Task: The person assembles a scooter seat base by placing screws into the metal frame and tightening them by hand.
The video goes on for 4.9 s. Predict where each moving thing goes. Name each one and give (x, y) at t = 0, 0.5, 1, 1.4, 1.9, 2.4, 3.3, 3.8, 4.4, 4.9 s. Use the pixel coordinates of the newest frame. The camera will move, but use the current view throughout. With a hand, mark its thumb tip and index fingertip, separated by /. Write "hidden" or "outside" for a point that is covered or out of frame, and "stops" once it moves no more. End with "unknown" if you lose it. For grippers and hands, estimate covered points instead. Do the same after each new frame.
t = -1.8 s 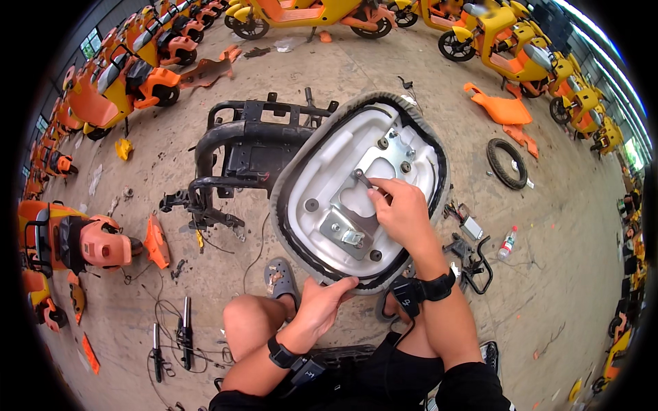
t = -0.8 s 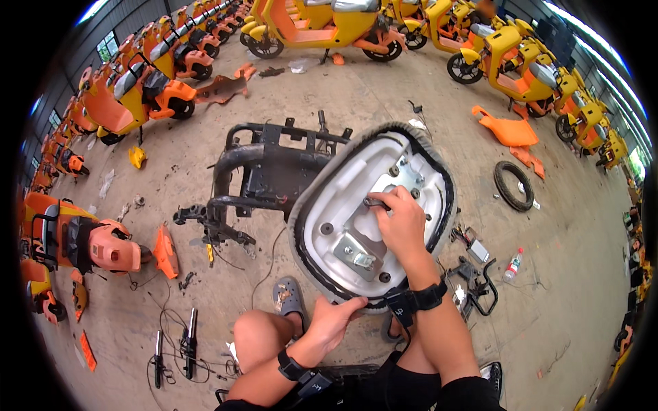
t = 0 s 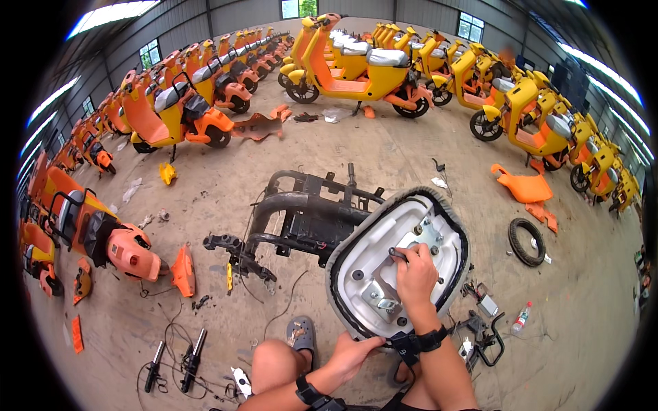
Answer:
scooter seat with white base and metal bracket: (398, 267) (401, 268) (401, 268) (387, 274) (386, 278) (386, 282) (393, 269) (395, 267) stops
dark metal ring wrench: (406, 258) (411, 259) (422, 274) (457, 352) (470, 360) (474, 363) (435, 265) (422, 258) (393, 265) (404, 258)
left hand: (381, 339)/(380, 331) (382, 340)/(382, 331) (386, 339)/(385, 328) (384, 335)/(382, 326) (383, 337)/(382, 330) (385, 337)/(385, 330) (383, 339)/(380, 330) (380, 342)/(376, 328) (381, 339)/(379, 332) (366, 339)/(359, 322)
right hand: (396, 258)/(398, 252) (402, 261)/(400, 250) (412, 260)/(415, 262) (374, 402)/(354, 398) (395, 394)/(388, 381) (402, 410)/(403, 394) (417, 262)/(417, 252) (403, 257)/(400, 249) (389, 263)/(399, 243) (398, 254)/(401, 235)

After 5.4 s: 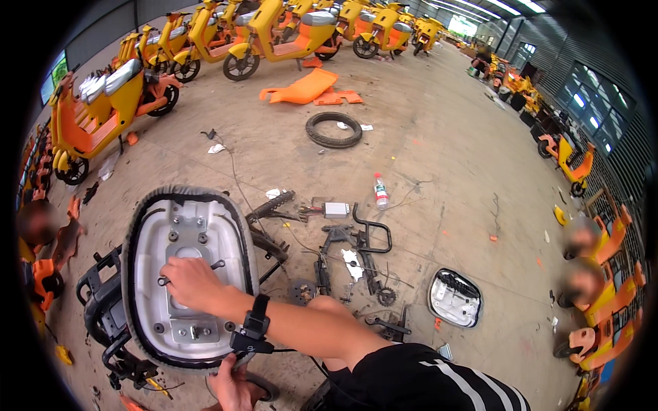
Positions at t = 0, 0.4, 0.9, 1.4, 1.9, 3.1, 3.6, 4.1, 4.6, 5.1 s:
dark metal ring wrench: (191, 273) (194, 271) (191, 271) (179, 269) (185, 273) (200, 272) (198, 271) (233, 251) (232, 260) (229, 261)
left hand: (230, 357)/(216, 344) (229, 357)/(216, 344) (226, 356)/(214, 344) (224, 361)/(218, 357) (235, 365)/(226, 358) (233, 357)/(215, 345) (238, 353)/(225, 344) (246, 351)/(231, 339) (245, 351)/(230, 339) (249, 345)/(240, 338)
right hand: (170, 284)/(172, 281) (177, 278)/(178, 280) (177, 278)/(178, 278) (164, 279)/(166, 277) (169, 280)/(169, 279) (183, 278)/(177, 274) (178, 283)/(174, 268) (222, 263)/(214, 260) (224, 270)/(214, 268) (228, 270)/(224, 262)

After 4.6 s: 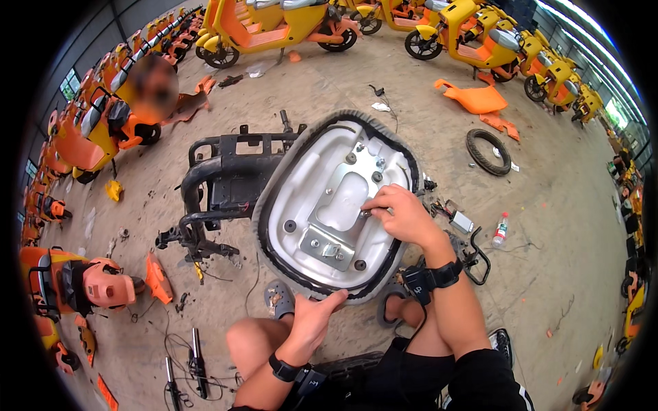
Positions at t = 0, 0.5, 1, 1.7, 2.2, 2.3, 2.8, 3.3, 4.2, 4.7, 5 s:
dark metal ring wrench: (389, 211) (385, 210) (389, 205) (382, 193) (358, 183) (359, 181) (352, 194) (360, 186) (358, 173) (356, 178) (351, 194)
left hand: (345, 293)/(335, 275) (350, 290)/(342, 279) (357, 283)/(352, 274) (349, 289)/(347, 281) (349, 295)/(339, 277) (350, 293)/(341, 274) (349, 290)/(345, 280) (347, 290)/(340, 276) stops
right hand: (376, 214)/(367, 208) (380, 216)/(379, 208) (380, 214)/(378, 200) (375, 196)/(367, 182) (340, 188)/(334, 185) (337, 188)/(332, 185) (336, 193)/(338, 190) (345, 189)/(342, 178) (341, 193)/(329, 187) (332, 195)/(333, 184) (333, 194)/(339, 189)

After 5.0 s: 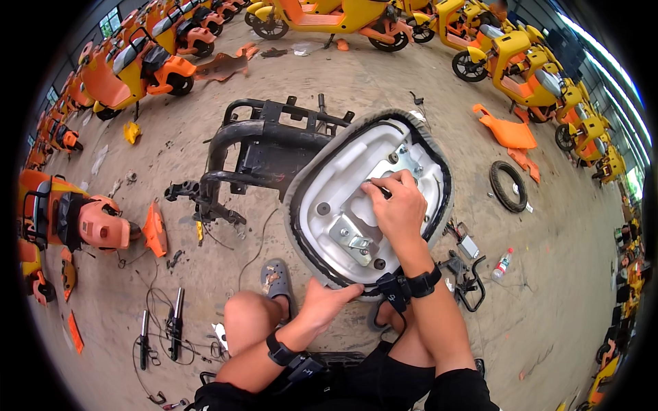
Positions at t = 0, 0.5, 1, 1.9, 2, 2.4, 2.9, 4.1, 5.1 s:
dark metal ring wrench: (386, 192) (393, 192) (398, 181) (391, 193) (390, 195) (387, 198) (392, 195) (396, 183) (394, 196)
right hand: (369, 187)/(375, 184) (380, 192)/(379, 181) (379, 187)/(373, 179) (372, 187)/(387, 178) (372, 188)/(386, 181) (373, 191)/(380, 183) (380, 189)/(378, 181) (369, 190)/(376, 176) (379, 191)/(393, 199)

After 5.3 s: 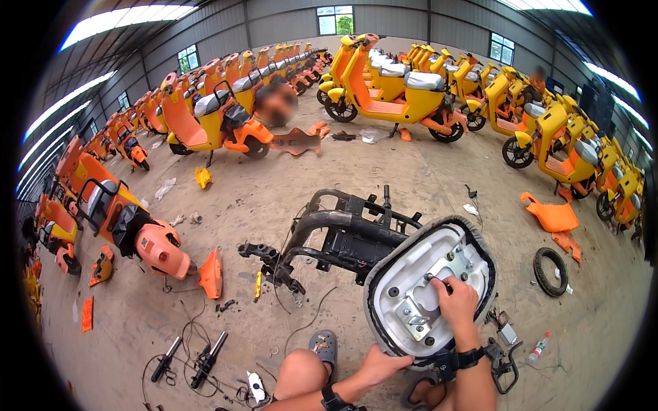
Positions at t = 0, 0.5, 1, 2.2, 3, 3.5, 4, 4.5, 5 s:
right hand: (436, 281)/(445, 287) (436, 284)/(444, 288) (453, 293)/(460, 298) (442, 297)/(446, 285) (437, 291)/(439, 290) (448, 285)/(449, 284) (443, 284)/(448, 285) (439, 288)/(448, 296) (438, 291)/(441, 305)

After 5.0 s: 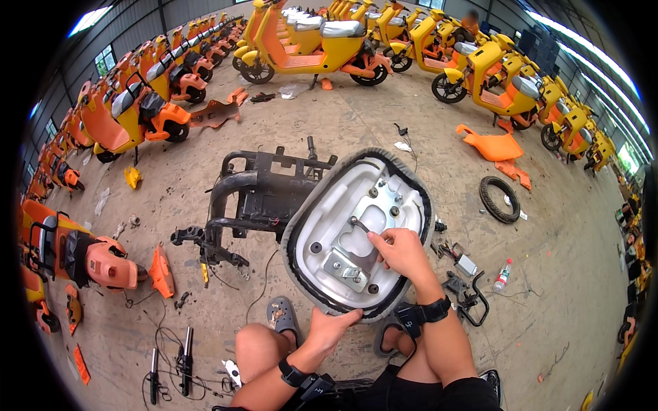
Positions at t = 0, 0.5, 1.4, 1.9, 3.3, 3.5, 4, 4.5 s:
right hand: (370, 236)/(380, 250) (371, 237)/(376, 259) (371, 239)/(370, 254) (374, 240)/(368, 257) (366, 242)/(358, 255) (365, 240)/(356, 252) (365, 237)/(352, 242) (365, 237)/(353, 242)

